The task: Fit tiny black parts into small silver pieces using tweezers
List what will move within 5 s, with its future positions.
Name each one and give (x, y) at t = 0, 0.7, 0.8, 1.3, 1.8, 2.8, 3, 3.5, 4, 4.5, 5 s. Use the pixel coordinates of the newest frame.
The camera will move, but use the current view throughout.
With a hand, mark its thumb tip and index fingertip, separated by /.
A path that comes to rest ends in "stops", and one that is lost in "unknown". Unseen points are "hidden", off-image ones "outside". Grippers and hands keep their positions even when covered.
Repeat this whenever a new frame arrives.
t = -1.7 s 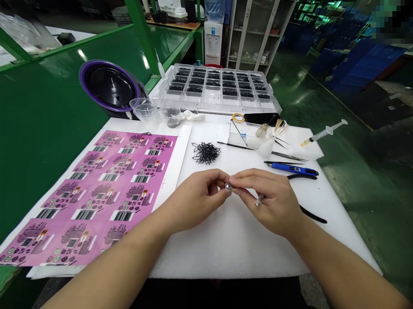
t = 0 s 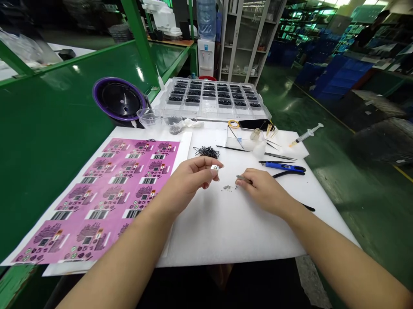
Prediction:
small silver metal piece: (215, 169) (199, 157) (197, 156) (203, 161) (205, 163) (205, 163) (206, 163) (208, 165) (211, 166) (216, 170) (216, 171)
steel tweezers: (244, 179) (244, 143) (235, 148) (215, 149) (220, 154) (227, 154) (235, 156) (236, 161) (241, 161) (234, 156) (230, 159)
left hand: (217, 171)/(221, 167) (204, 158)/(206, 154) (203, 157)/(205, 153) (206, 165)/(210, 161) (206, 167)/(212, 162) (207, 166)/(213, 162) (208, 167)/(215, 163) (212, 168)/(217, 164) (213, 169)/(218, 165) (219, 174)/(223, 171) (220, 173)/(224, 171)
right hand: (238, 179)/(247, 189) (234, 138)/(240, 154) (226, 148)/(234, 158) (216, 151)/(218, 156) (224, 156)/(222, 158) (225, 157)/(223, 155) (237, 158)/(232, 157) (238, 162)/(235, 160) (241, 162)/(238, 165) (236, 161)/(233, 161) (233, 161)/(229, 163)

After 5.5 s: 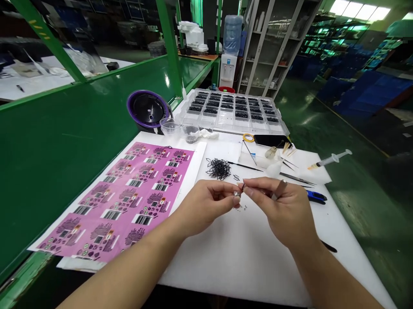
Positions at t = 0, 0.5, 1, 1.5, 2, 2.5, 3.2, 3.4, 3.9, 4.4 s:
small silver metal piece: (237, 194) (237, 193) (237, 193) (237, 192) (233, 193) (232, 193) (231, 188) (221, 189) hidden hidden
steel tweezers: (278, 191) (277, 190) (276, 190) (274, 191) (273, 186) (269, 188) (286, 184) (281, 182) (259, 196) (260, 189)
small black wire clip: (243, 186) (241, 189) (240, 189) (239, 189) (238, 188) (236, 188) (253, 175) (259, 170) (240, 186) (229, 183)
left hand: (242, 200)/(245, 196) (244, 200)/(243, 206) (242, 200)/(243, 205) (243, 198)/(246, 198) (239, 198)/(242, 189) (237, 198)/(240, 190) (232, 193)/(235, 188) (220, 191)/(224, 188) (234, 186)/(241, 184) (226, 185)/(227, 187)
right hand: (246, 189)/(243, 183) (245, 189)/(241, 184) (244, 190)/(241, 185) (243, 190)/(240, 185) (240, 188)/(238, 184) (238, 190)/(236, 185) (254, 176)/(255, 171) (261, 170)/(260, 165) (241, 188)/(239, 189) (241, 184)/(235, 196)

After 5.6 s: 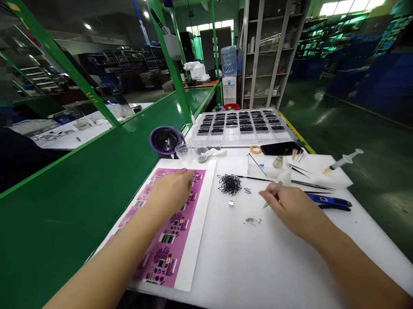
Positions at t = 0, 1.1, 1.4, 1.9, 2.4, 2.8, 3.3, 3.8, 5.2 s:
small silver metal piece: (231, 203) (251, 215) (252, 218) (254, 221) (257, 224) (259, 227) stops
steel tweezers: (274, 194) (309, 232) (308, 231) (307, 231) (315, 235) (308, 236) (308, 237) (307, 238) (314, 225)
left hand: (189, 181)/(191, 185) (251, 219)/(257, 218) (250, 221)/(257, 219) (250, 223)/(260, 222) (255, 226)/(268, 232) (256, 230)/(270, 237) (258, 230)/(267, 239) (257, 231)/(265, 243) (257, 228)/(267, 235)
right hand: (265, 191)/(276, 206) (279, 223)/(273, 218) (279, 220)/(274, 217) (278, 219)/(272, 216) (278, 229)/(276, 225) (275, 235)/(273, 230) (275, 236)/(273, 230) (274, 237)/(271, 229) (277, 226)/(277, 220)

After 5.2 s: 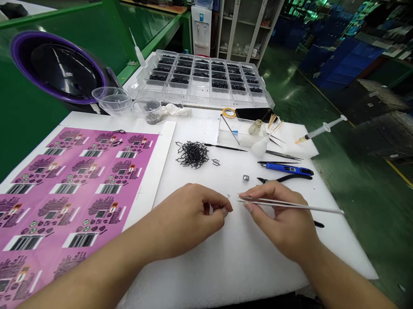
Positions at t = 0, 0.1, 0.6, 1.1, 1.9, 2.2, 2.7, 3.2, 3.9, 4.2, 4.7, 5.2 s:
small silver metal piece: (225, 209) (224, 207) (218, 196) (218, 199) (222, 205) (222, 206) (199, 170) (206, 175) (208, 177) (207, 176) (208, 178) (209, 179)
steel tweezers: (289, 205) (283, 202) (267, 204) (266, 204) (291, 205) (289, 207) (269, 201) (269, 210) (270, 208) (277, 207) (264, 198) (261, 200)
left hand: (223, 212)/(233, 217) (222, 210)/(233, 215) (220, 200)/(225, 199) (217, 204)/(226, 203) (222, 209)/(232, 211) (224, 208)/(234, 213) (201, 175)/(208, 170) (204, 183)/(213, 176) (202, 183)/(215, 175) (205, 185)/(216, 177) (203, 185)/(217, 178) (203, 186)/(218, 180)
right hand: (246, 207)/(248, 201) (247, 201)/(247, 199) (241, 202)/(236, 198) (240, 200)/(235, 198) (238, 210)/(242, 206) (237, 213)/(240, 208) (237, 210)/(233, 208) (241, 222)/(236, 222) (238, 211)/(244, 225) (245, 216)/(242, 217) (236, 216)/(233, 214) (235, 219)/(231, 216)

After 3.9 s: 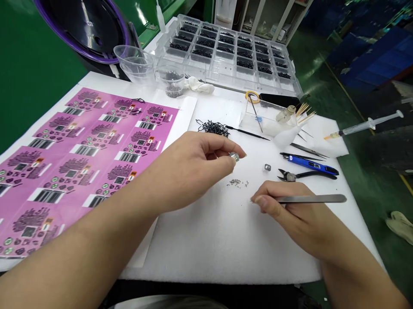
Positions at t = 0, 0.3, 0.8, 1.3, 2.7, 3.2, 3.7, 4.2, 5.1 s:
small silver metal piece: (235, 157) (234, 156) (235, 158) (237, 159) (244, 192) (245, 192) (244, 190) (245, 187) (223, 152)
steel tweezers: (299, 199) (303, 200) (292, 188) (287, 190) (321, 201) (321, 205) (323, 209) (327, 224) (259, 158)
left hand: (230, 163)/(240, 157) (233, 164)/(242, 159) (230, 164)/(244, 160) (232, 165)/(245, 162) (245, 193)/(252, 193) (245, 195)/(249, 201) (245, 192)/(254, 199) (247, 191)/(251, 207) (225, 156)/(240, 155)
right hand: (261, 197)/(264, 212) (265, 204)/(261, 204) (256, 203)/(253, 200) (253, 205)/(250, 201) (266, 201)/(270, 194) (264, 202)/(266, 195) (264, 201)/(266, 195) (262, 203)/(262, 201) (233, 172)/(230, 169)

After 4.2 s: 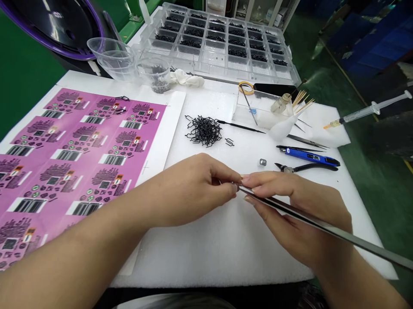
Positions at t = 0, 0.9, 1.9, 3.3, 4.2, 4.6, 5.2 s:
small silver metal piece: (236, 186) (207, 150) (210, 152) (229, 175) stops
steel tweezers: (323, 225) (249, 154) (248, 160) (304, 148) (308, 151) (311, 151) (299, 147)
left hand: (237, 190)/(243, 207) (208, 154)/(226, 152) (214, 161)/(223, 155) (225, 180)/(240, 189) (223, 184)/(236, 192) (227, 183)/(239, 193) (230, 175)/(240, 188)
right hand: (254, 203)/(253, 202) (223, 170)/(219, 167) (224, 175)/(220, 174) (253, 171)/(257, 164) (251, 175)/(249, 167) (250, 176)/(249, 171) (257, 168)/(266, 157)

